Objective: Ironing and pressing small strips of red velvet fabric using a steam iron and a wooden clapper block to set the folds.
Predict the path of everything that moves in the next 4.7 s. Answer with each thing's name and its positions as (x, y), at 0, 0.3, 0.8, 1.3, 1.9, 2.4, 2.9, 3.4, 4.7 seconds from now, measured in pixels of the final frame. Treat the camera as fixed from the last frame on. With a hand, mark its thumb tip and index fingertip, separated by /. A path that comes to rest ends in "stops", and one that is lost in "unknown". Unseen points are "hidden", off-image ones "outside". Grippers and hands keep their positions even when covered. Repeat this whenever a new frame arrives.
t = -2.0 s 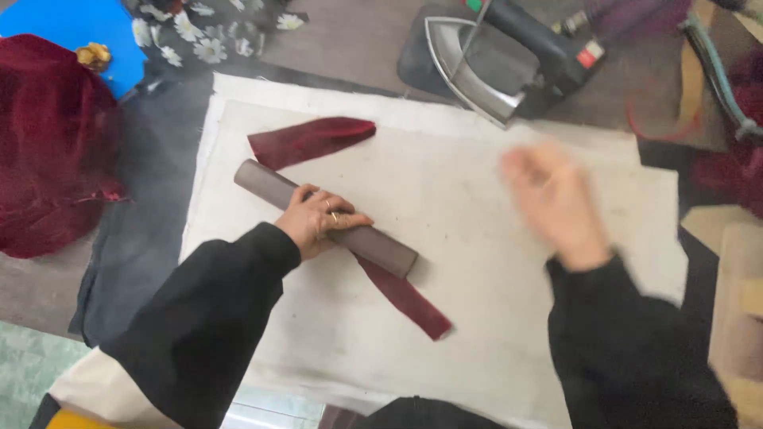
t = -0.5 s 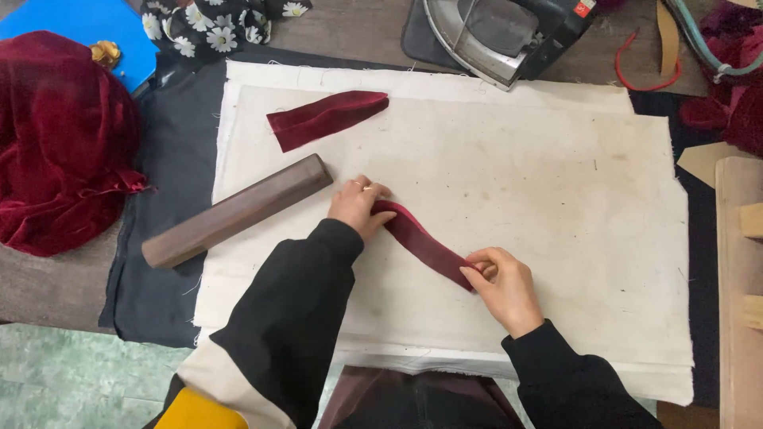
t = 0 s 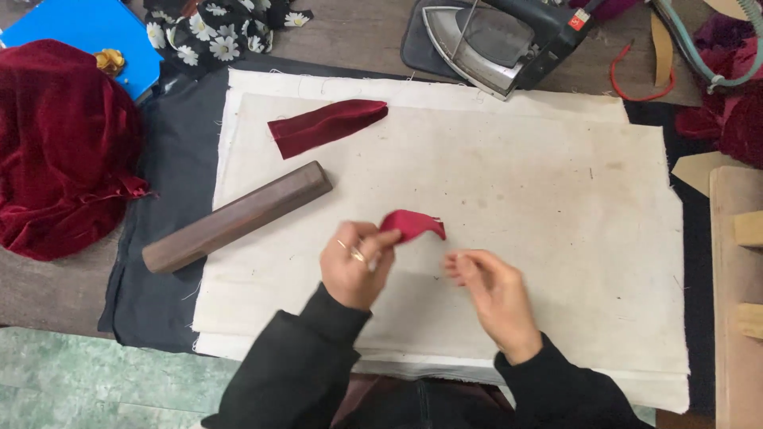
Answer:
red velvet strip: (408, 225) (428, 252) (397, 260) (402, 267) (406, 272) (416, 269) (421, 228) (415, 241) (276, 265)
red velvet strip: (325, 126) (325, 126) (325, 126) (325, 126) (325, 126) (325, 126) (325, 126) (325, 126) (420, 209)
left hand: (386, 239)/(394, 230) (407, 280)/(389, 252) (377, 239)/(386, 232) (383, 244)/(391, 238) (379, 247)/(391, 248) (354, 240)/(374, 243) (388, 262)/(376, 240) (392, 280)/(381, 298) (408, 224)/(382, 163)
right hand: (459, 263)/(447, 258) (429, 273)/(420, 251) (473, 252)/(442, 256) (458, 265)/(441, 259) (453, 260)/(439, 265) (471, 254)/(457, 264) (483, 249)/(465, 227) (450, 208)/(458, 218) (446, 199)/(438, 186)

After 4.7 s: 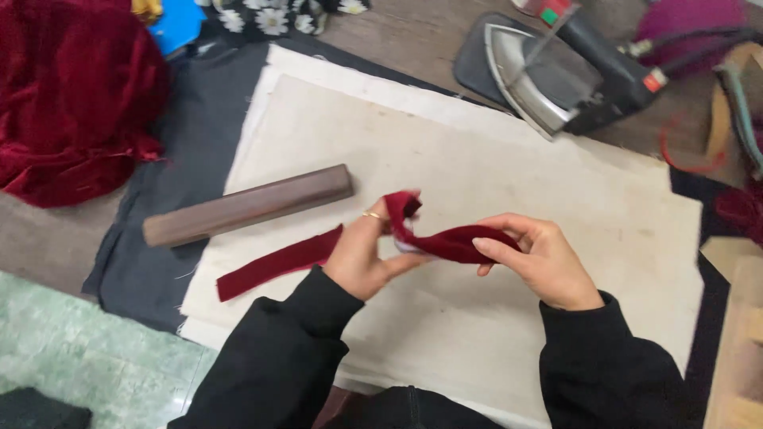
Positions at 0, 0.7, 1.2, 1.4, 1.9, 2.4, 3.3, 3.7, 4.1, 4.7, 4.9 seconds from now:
steam iron: (565, 74) (565, 74) (565, 74) (565, 74) (565, 74) (565, 74) (565, 74) (557, 81) (525, 132) (480, 180) (487, 194)
red velvet strip: (280, 262) (280, 262) (280, 262) (274, 266) (305, 277) (402, 273) (453, 230) (448, 233) (450, 230) (455, 238) (455, 238)
red velvet strip: (444, 243) (462, 301) (427, 309) (459, 316) (459, 345) (403, 331) stops
left hand: (432, 262)/(418, 191) (468, 341)/(455, 270) (421, 302)/(415, 295) (319, 276)/(310, 253) (327, 265)/(316, 257) (403, 259)/(396, 246) (450, 248)/(462, 228) (466, 271)/(479, 239) (462, 276)/(475, 243) (474, 291)/(480, 264) (480, 294)/(482, 277)
right hand: (476, 244)/(470, 226) (480, 308)/(477, 289) (446, 329)/(437, 325) (472, 315)/(460, 315) (476, 335)/(466, 344) (436, 295)/(412, 299) (630, 53)/(653, 40) (547, 37)/(552, 65) (514, 100)/(547, 127) (450, 172)/(504, 176) (461, 190)/(512, 194)

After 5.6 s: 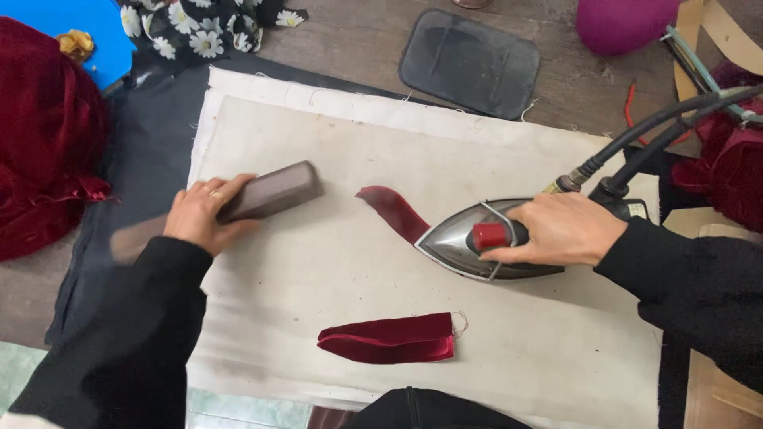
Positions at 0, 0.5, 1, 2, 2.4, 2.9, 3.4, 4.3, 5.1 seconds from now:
wooden clapper block: (217, 212) (393, 180) (403, 196) (402, 194) (400, 192) (265, 153) (187, 192) stops
steam iron: (507, 241) (549, 280) (616, 254) (487, 71) stops
red velvet strip: (403, 217) (403, 217) (403, 217) (403, 217) (403, 217) (403, 217) (409, 226) (372, 256) (322, 259)
left hand: (253, 228)/(251, 175) (396, 216)/(433, 188) (407, 224)/(439, 203) (405, 227)/(440, 196) (396, 218)/(442, 192) (291, 178)/(301, 123) (351, 199)/(359, 168) (357, 242)/(367, 227) (302, 224)/(323, 217)
right hand: (488, 257)/(532, 249) (529, 309)/(580, 293) (602, 233)/(640, 256) (535, 95)/(533, 101) (550, 294)/(534, 293) (519, 289)/(513, 283) (456, 251)/(460, 245) (402, 241)/(386, 228) (391, 272)/(378, 265)

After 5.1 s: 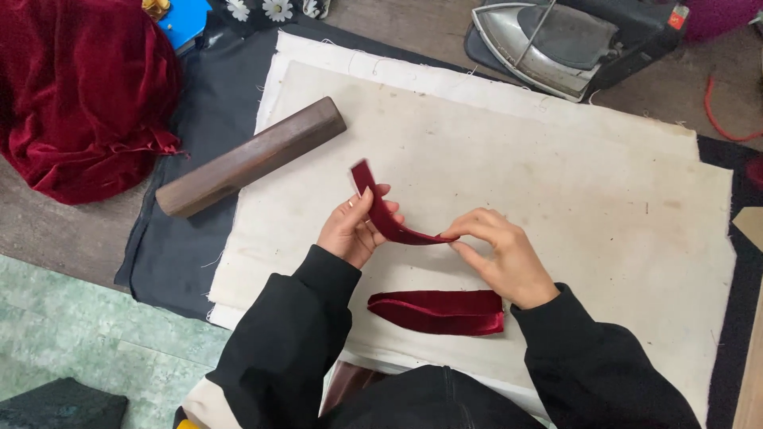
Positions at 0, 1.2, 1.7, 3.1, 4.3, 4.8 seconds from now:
red velvet strip: (389, 228) (265, 242) (254, 235) stops
red velvet strip: (438, 312) (438, 312) (435, 309) (460, 222) (441, 211) (437, 222)
left hand: (368, 193)/(387, 189) (270, 181)/(266, 202) (351, 262)/(365, 248) (419, 209)/(425, 197) (467, 211)/(476, 211) (475, 234)/(475, 230)
right hand: (455, 247)/(443, 238) (498, 284)/(500, 278) (491, 311)/(489, 297) (510, 219)/(501, 213) (508, 221)/(503, 208) (505, 242)/(492, 227)

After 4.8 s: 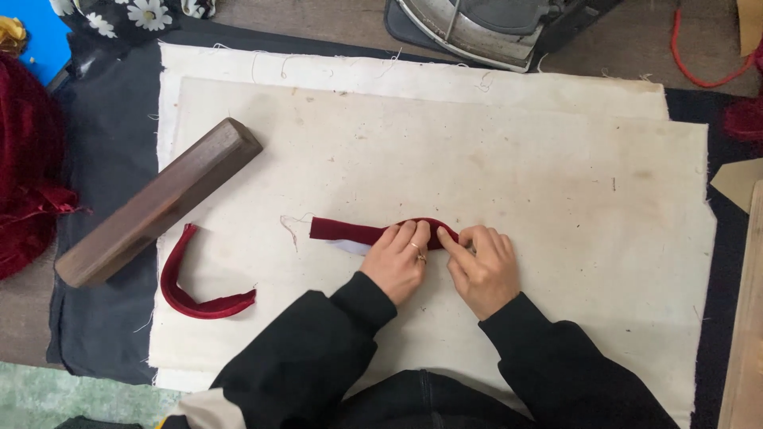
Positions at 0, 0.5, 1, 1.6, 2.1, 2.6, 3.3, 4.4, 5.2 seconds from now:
steam iron: (491, 26) (491, 26) (491, 26) (491, 26) (491, 26) (491, 26) (491, 26) (484, 22) (499, 248)
left hand: (425, 244)/(425, 240) (430, 261)/(445, 226) (430, 266)/(442, 230) (431, 267)/(442, 235) (418, 254)/(422, 218) (422, 264)/(419, 234) (423, 258)/(422, 225) (428, 262)/(427, 223) (427, 265)/(425, 228)
right hand: (458, 248)/(441, 235) (460, 256)/(448, 254) (461, 237)/(459, 229) (443, 229)/(427, 219) (441, 232)/(428, 228) (435, 238)/(410, 222) (438, 265)/(425, 249) outside/(492, 7) (480, 218)/(516, 243)

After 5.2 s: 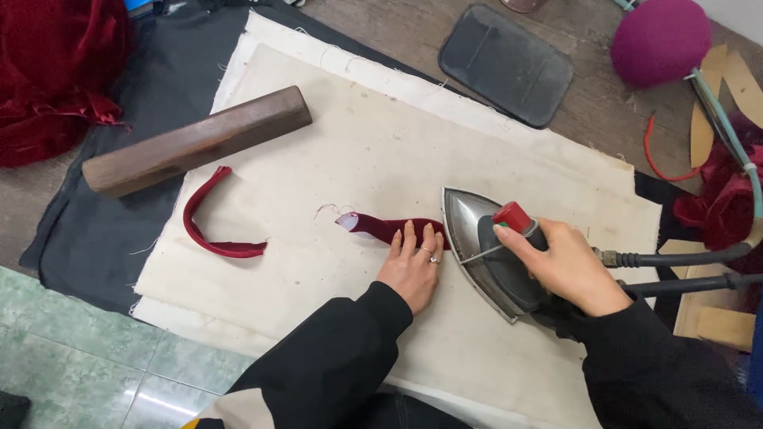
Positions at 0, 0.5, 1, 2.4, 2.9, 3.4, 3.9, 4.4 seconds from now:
wooden clapper block: (197, 141) (197, 141) (197, 141) (214, 139) (285, 140) (390, 192) (375, 196) (390, 212)
steam iron: (507, 260) (506, 257) (482, 244) (451, 263) (468, 284) (486, 304) (603, 261) (539, 75)
left hand: (432, 270)/(438, 236) (425, 262)/(429, 230) (406, 242)/(413, 226) (230, 171)/(213, 128) (297, 166)/(316, 120) (397, 221)/(434, 194) (377, 210)/(408, 190) (378, 210)/(404, 206)
right hand: (502, 227)/(525, 256) (501, 222)/(525, 254) (478, 215)/(509, 240) (450, 237)/(482, 254) (458, 268)/(479, 282) (471, 296)/(495, 320) (573, 253)/(588, 247) (556, 38)/(574, 56)

